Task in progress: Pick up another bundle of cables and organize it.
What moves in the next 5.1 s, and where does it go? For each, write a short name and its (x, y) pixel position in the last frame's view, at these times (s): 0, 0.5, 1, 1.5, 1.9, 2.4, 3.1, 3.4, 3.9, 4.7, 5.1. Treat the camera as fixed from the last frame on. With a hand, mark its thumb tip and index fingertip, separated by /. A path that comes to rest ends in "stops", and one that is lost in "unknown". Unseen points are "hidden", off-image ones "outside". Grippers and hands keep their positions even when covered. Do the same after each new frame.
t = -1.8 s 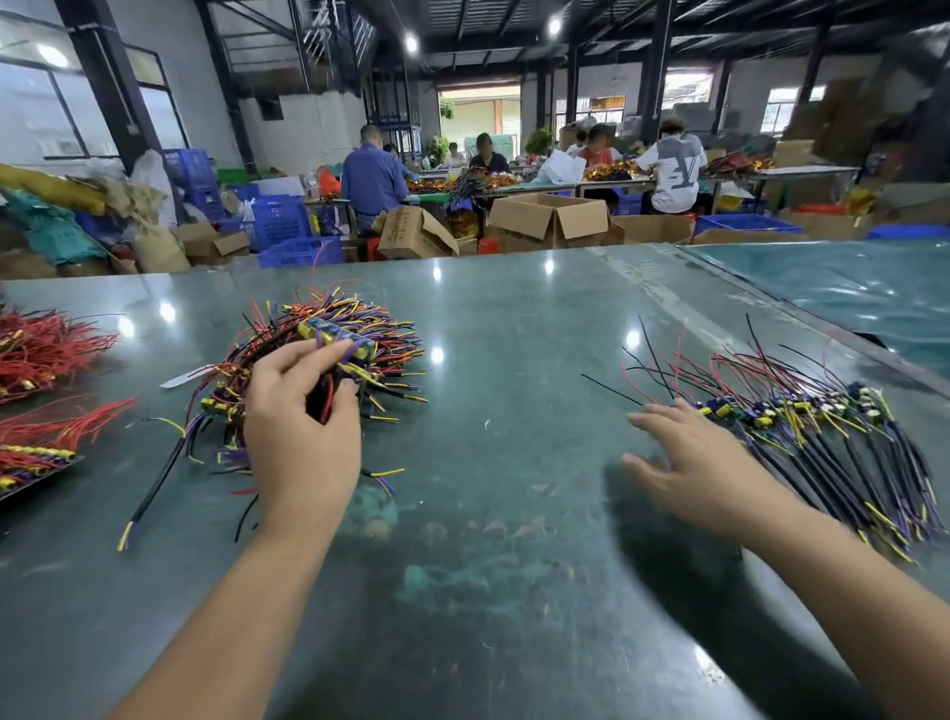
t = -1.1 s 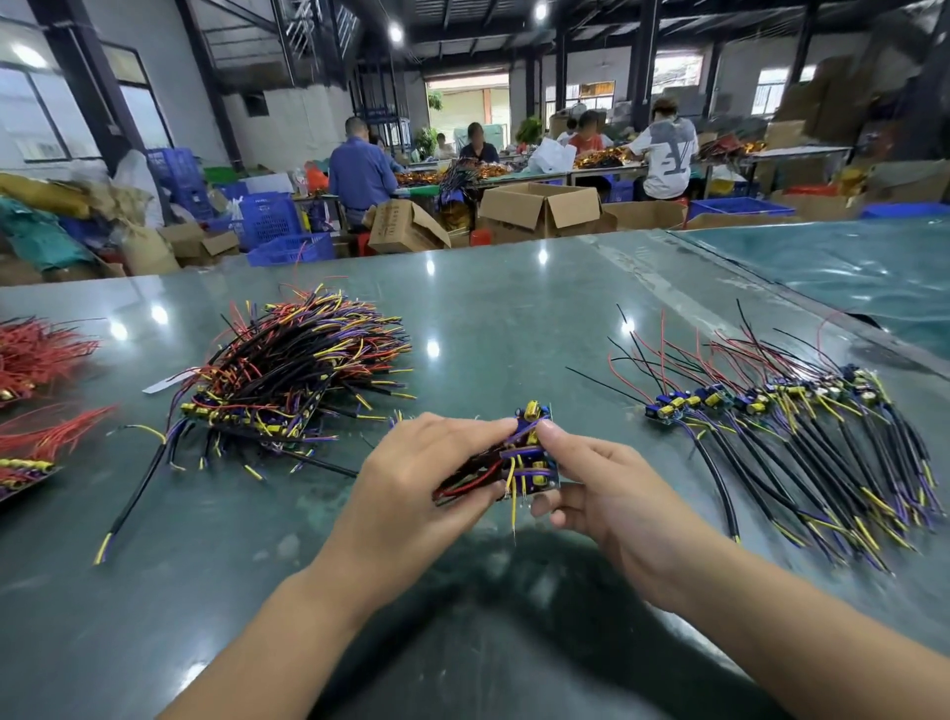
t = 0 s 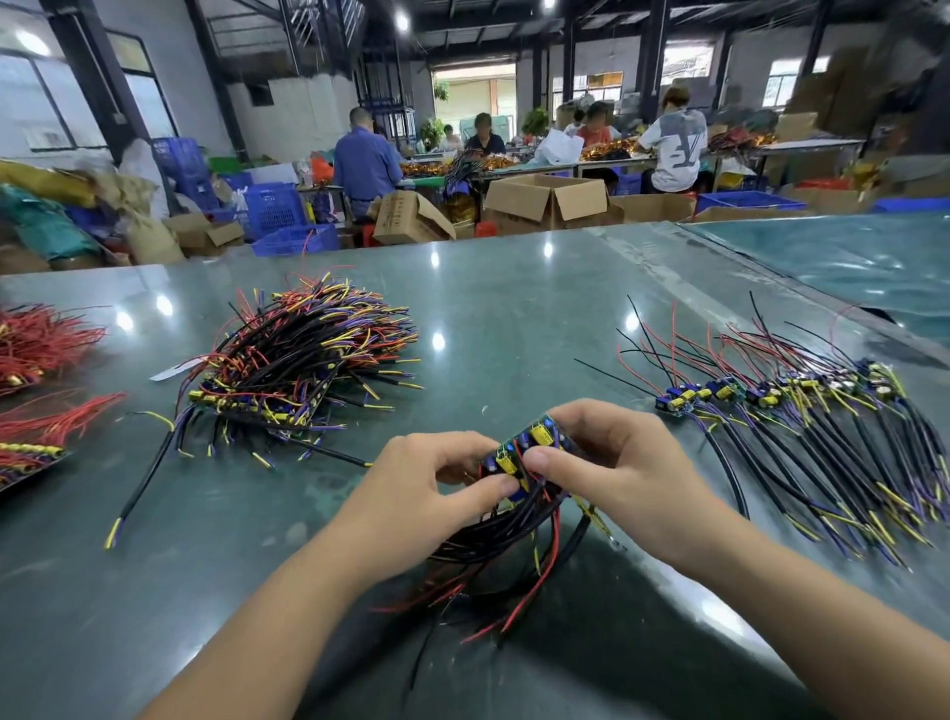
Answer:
green circuit board with cable bundle: (525, 482) (532, 479) (547, 463) (538, 472) (523, 486) (529, 490) (525, 497) (521, 491) (526, 492) (524, 502) (529, 513)
left hand: (516, 483)/(526, 469) (492, 440)/(517, 441) (476, 482)/(506, 439) (525, 484)/(548, 449) (527, 479)/(528, 463) (520, 482)/(528, 468) (523, 488)/(534, 467) (508, 480)/(522, 460) (505, 479)/(518, 458) (514, 487)/(530, 467) (523, 500)/(537, 493)
right hand: (521, 461)/(521, 452) (541, 428)/(534, 439) (580, 396)/(546, 403) (563, 410)/(538, 413) (541, 432)/(523, 434) (547, 461)/(526, 446) (551, 464)/(533, 466) (543, 458)/(524, 450) (547, 471)/(535, 472) (542, 489)/(526, 476) (544, 481)/(529, 470)

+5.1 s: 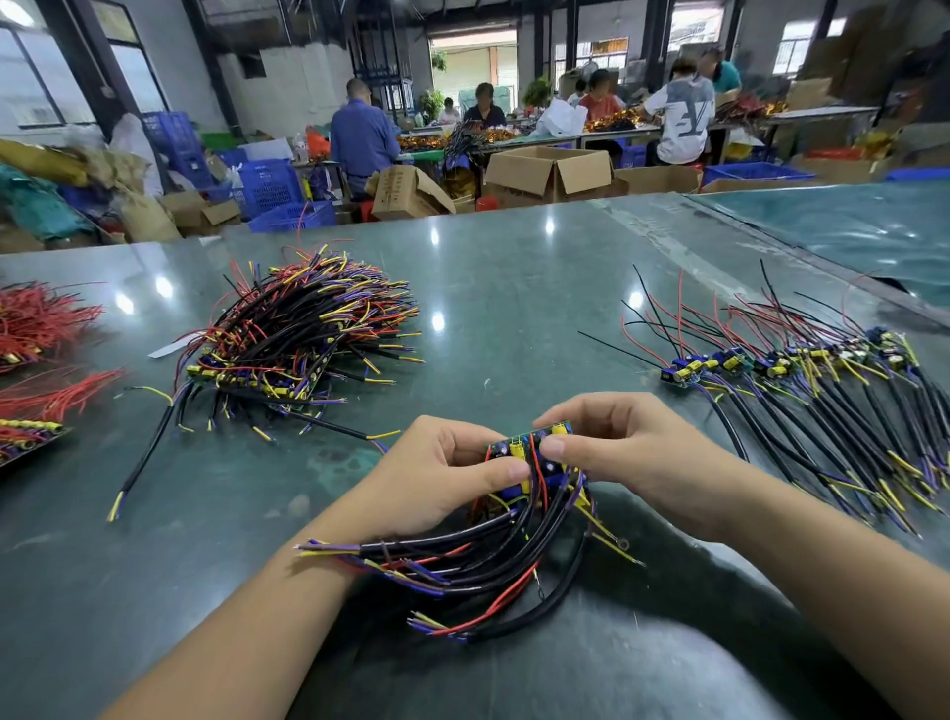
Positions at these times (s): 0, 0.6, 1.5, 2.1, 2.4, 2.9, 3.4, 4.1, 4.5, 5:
green circuit board with cable bundle: (531, 484) (531, 490) (516, 406) (523, 401) (516, 410) (522, 413) (525, 416) (527, 419) (524, 422) (520, 425)
left hand: (526, 471)/(540, 464) (523, 474)/(538, 477) (506, 434)/(498, 362) (497, 404)/(501, 377) (504, 407)/(483, 385) (512, 417)/(505, 400) (522, 417)/(516, 411) (516, 420)/(516, 403) (516, 422)/(516, 405) (515, 433)/(510, 400)
right hand: (547, 452)/(532, 441) (554, 456)/(531, 452) (555, 396)/(525, 389) (552, 395)/(535, 390) (539, 407)/(533, 406) (529, 424)/(532, 409) (531, 426)/(543, 414) (551, 395)/(541, 407) (548, 403)/(539, 415) (543, 426)/(539, 423)

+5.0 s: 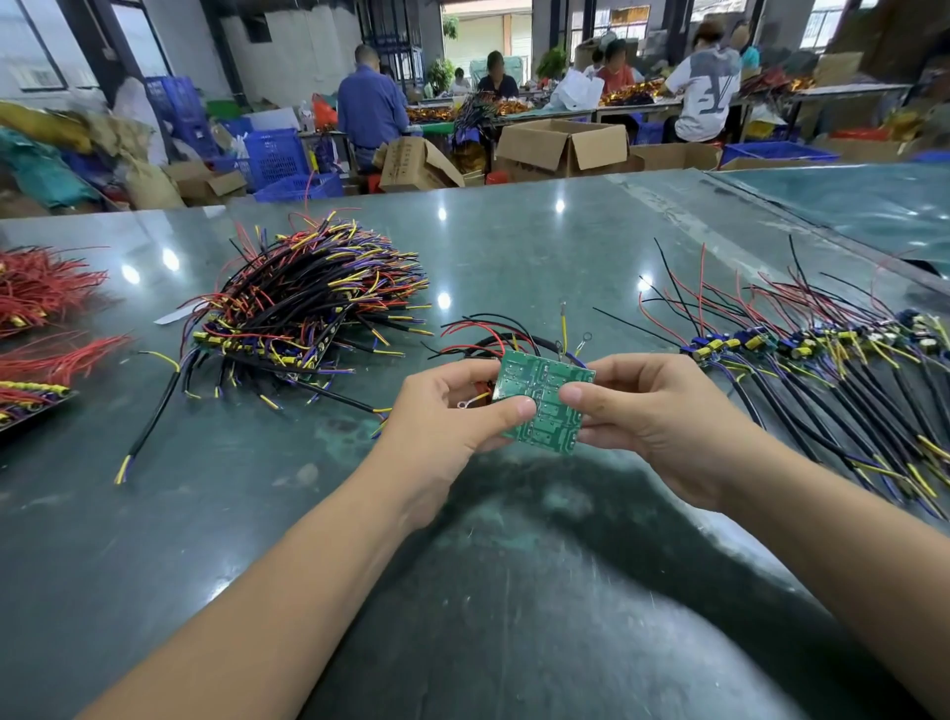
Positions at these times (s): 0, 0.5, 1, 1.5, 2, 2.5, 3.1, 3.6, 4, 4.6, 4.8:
green circuit board with cable bundle: (537, 396) (539, 392) (538, 388) (538, 391) (537, 392) (544, 391) (542, 393) (545, 395) (549, 399) (554, 393) (555, 389)
left hand: (532, 404)/(527, 370) (530, 393)/(525, 365) (532, 391)/(529, 370) (535, 394)/(541, 361) (533, 399)/(538, 381) (526, 388)/(538, 374) (530, 394)/(535, 377) (533, 396)/(542, 381) (538, 392)/(553, 377) (542, 387)/(549, 391) (546, 385)/(552, 378)
right hand: (564, 396)/(558, 394) (553, 387)/(563, 387) (549, 379)/(561, 383) (549, 385)/(562, 391) (549, 387)/(557, 389) (556, 401)/(560, 381) (557, 394)/(557, 384) (551, 389)/(566, 388) (556, 394)/(574, 392) (561, 391)/(590, 391) (563, 387)/(592, 386)

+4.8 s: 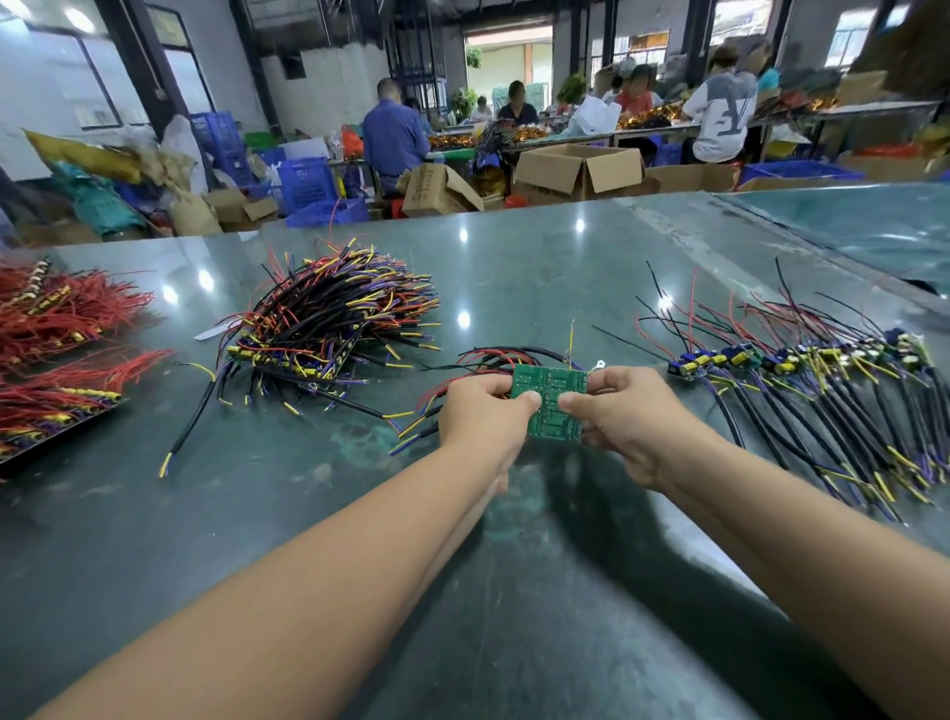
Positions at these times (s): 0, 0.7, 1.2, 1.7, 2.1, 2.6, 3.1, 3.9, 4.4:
green circuit board with cable bundle: (546, 399) (548, 355) (495, 372) (515, 374) (543, 378) (565, 385) (571, 404) (504, 376) (531, 371)
left hand: (539, 395)/(543, 389) (500, 359)/(509, 336) (490, 363)/(490, 364) (486, 371)/(507, 366) (418, 336)/(462, 344) (393, 353)/(416, 331) (533, 400)/(566, 396) (529, 398)/(515, 355) (526, 390)/(503, 349)
right hand: (554, 397)/(578, 397) (583, 352)/(571, 345) (526, 420)/(507, 395) (581, 358)/(555, 361) (557, 379)/(547, 375) (586, 359)/(558, 367) (568, 375)/(534, 384) (540, 402)/(531, 383) (604, 324)/(577, 359)

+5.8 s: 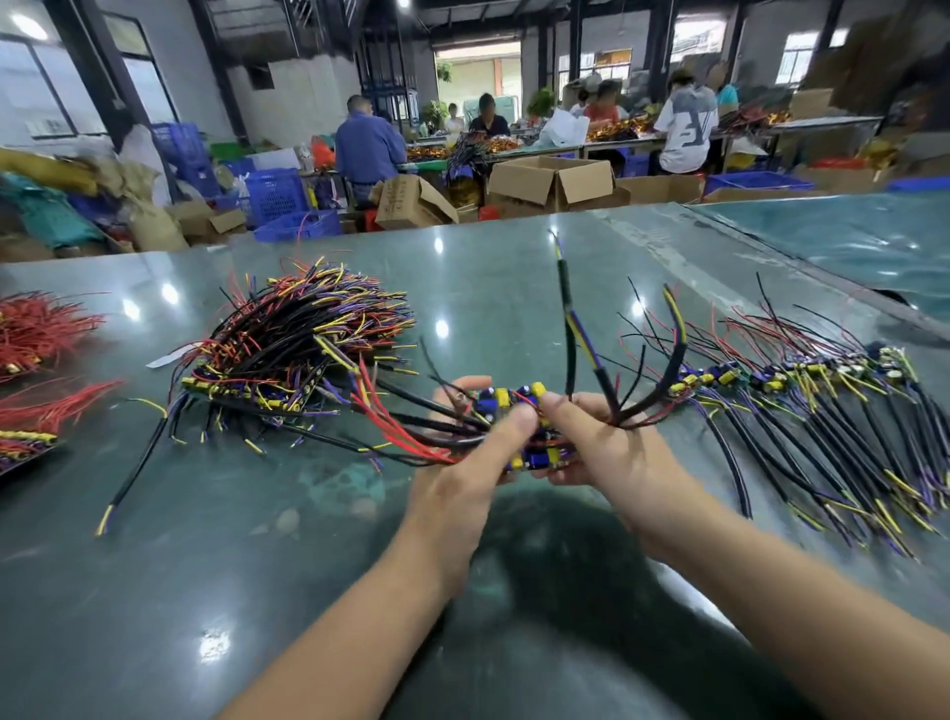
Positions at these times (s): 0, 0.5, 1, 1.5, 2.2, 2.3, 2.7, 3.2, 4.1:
green circuit board with cable bundle: (528, 425) (517, 414) (501, 415) (510, 430) (464, 416) (461, 415) (478, 395) (510, 369) (522, 408)
left hand: (526, 416)/(509, 383) (461, 381)/(474, 403) (407, 364)/(357, 385) (491, 400)/(506, 395) (458, 393)/(434, 391) (453, 390)/(425, 383) (474, 378)/(418, 348) (479, 367)/(451, 382) (530, 421)/(517, 399)
right hand: (538, 394)/(523, 421) (554, 372)/(529, 394) (541, 388)/(521, 419) (533, 398)/(518, 415) (450, 512)/(432, 512) (509, 536)/(457, 536) (603, 372)/(519, 410) (555, 391)/(551, 364) (551, 405)/(551, 405)

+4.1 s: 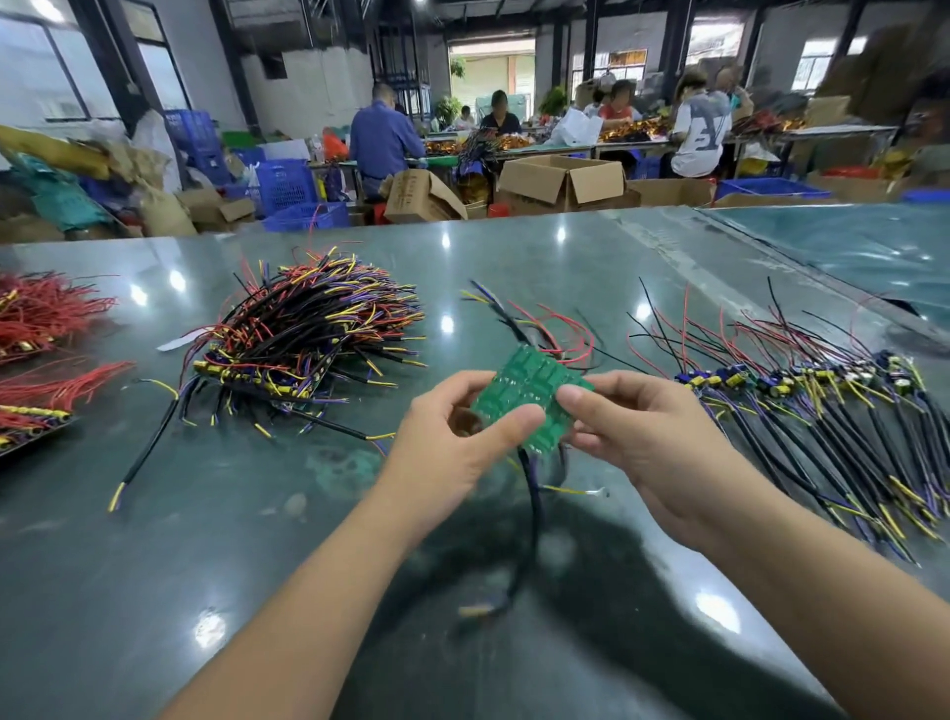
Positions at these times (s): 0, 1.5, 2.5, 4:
green circuit board with cable bundle: (531, 398) (537, 424) (533, 425) (523, 414)
left hand: (539, 410)/(526, 389) (528, 434)/(542, 417) (522, 431)/(535, 425) (512, 420)/(521, 412)
right hand: (560, 397)/(560, 397) (547, 436)/(536, 418) (542, 426)/(538, 425) (533, 438)/(532, 427)

